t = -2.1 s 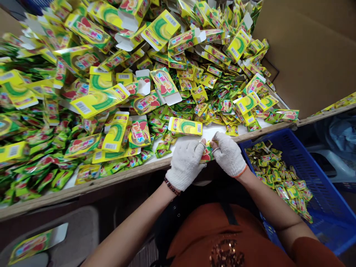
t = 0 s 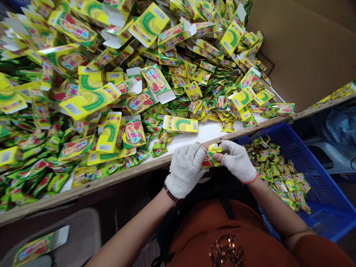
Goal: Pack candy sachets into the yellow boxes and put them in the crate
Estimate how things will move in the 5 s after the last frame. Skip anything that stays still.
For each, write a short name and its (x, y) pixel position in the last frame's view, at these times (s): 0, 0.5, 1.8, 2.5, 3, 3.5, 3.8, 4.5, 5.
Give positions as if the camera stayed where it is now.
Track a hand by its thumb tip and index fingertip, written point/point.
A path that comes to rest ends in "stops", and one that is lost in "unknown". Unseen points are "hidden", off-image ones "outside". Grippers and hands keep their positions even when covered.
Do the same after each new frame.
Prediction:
yellow candy box: (206, 159) (205, 160) (214, 200) (208, 203) (210, 204) (209, 205) (209, 206) (180, 162) (155, 123)
left hand: (204, 163)/(206, 145) (201, 163)/(204, 145) (212, 205)/(204, 190) (202, 197)/(201, 195) (203, 196)/(203, 195) (203, 192)/(203, 196) (200, 204)/(205, 194) unknown
right hand: (213, 156)/(215, 153) (216, 156)/(223, 160) (219, 196)/(216, 200) (211, 195)/(208, 195) (211, 191)/(208, 192) (210, 188)/(213, 194) (216, 201)/(209, 197) (218, 154)/(213, 150) (218, 132)/(217, 129)

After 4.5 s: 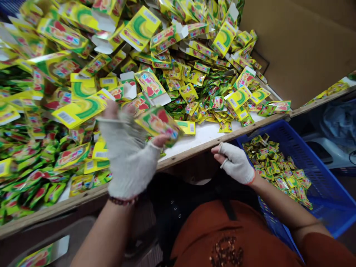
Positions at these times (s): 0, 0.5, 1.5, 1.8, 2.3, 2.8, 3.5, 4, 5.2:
yellow candy box: (179, 168) (151, 131) stops
bunch of yellow candy sachets: hidden (211, 132) (204, 137) (202, 144) (203, 146) (200, 150) (215, 134) stops
yellow candy box: (99, 165) (99, 165) (99, 165) (99, 165) (99, 165) (99, 165) hidden hidden (115, 154)
yellow candy box with barcode: (103, 145) (103, 145) (103, 145) (103, 145) (103, 145) (103, 145) (103, 145) (88, 122) (80, 126)
candy box with watermelon print: (132, 140) (132, 140) (132, 140) (132, 140) (132, 140) (132, 140) (132, 140) (113, 125) (116, 138)
long yellow box with green arc: (83, 109) (83, 109) (83, 109) (83, 109) (83, 109) (83, 109) (83, 109) (57, 95) hidden
right hand: (216, 156)/(212, 152) (215, 132)/(215, 129) (207, 132)/(213, 132) (206, 142)/(210, 143) (204, 143)/(207, 139) (198, 156)/(195, 147) (212, 135)/(211, 131) (212, 135)/(212, 133) (211, 134)/(213, 133)

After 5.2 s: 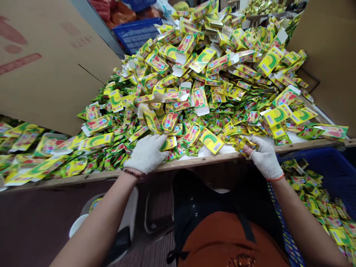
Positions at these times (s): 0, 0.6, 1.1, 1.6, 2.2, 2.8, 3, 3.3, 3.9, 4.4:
bunch of yellow candy sachets: (245, 146) (221, 161) (216, 181) (235, 169) (228, 172) (231, 168) hidden hidden hidden hidden
yellow candy box: (164, 144) (203, 151) (204, 158) (216, 173) (222, 179) (224, 174) (226, 174) (225, 172) (227, 174) (229, 192)
yellow candy box with barcode: (151, 120) (140, 136) stops
left hand: (168, 150)/(166, 141) (196, 147)/(198, 140) (215, 162)/(206, 149) (211, 180)/(214, 162) (215, 184)/(220, 168) (219, 183)/(220, 168) (221, 182)/(219, 164) (222, 181)/(219, 161) (229, 180)/(222, 162) (225, 192)/(218, 181)
right hand: (242, 145)/(243, 145) (221, 163)/(219, 150) (216, 182)/(210, 178) (230, 169)/(229, 165) (230, 177)/(228, 174) (233, 175)/(229, 169) (232, 183)/(228, 165) (233, 181)/(229, 166) (230, 180)/(228, 175) (235, 183)/(235, 176)

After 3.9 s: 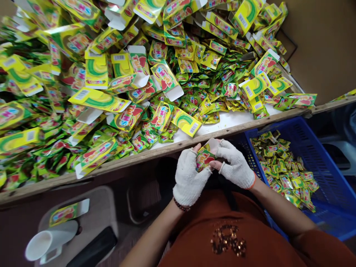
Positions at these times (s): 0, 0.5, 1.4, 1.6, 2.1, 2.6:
yellow candy box: (205, 157) (211, 174) (213, 190) (213, 191) stops
left hand: (210, 162)/(200, 144) (207, 174)/(199, 165) (209, 182)/(212, 181) (210, 183)/(211, 184) (209, 183)/(208, 189) (208, 193)/(215, 184)
right hand: (210, 162)/(207, 157) (216, 163)/(216, 157) (214, 178)/(212, 182) (213, 180)/(212, 182) (212, 181)/(215, 188) (221, 187)/(214, 189)

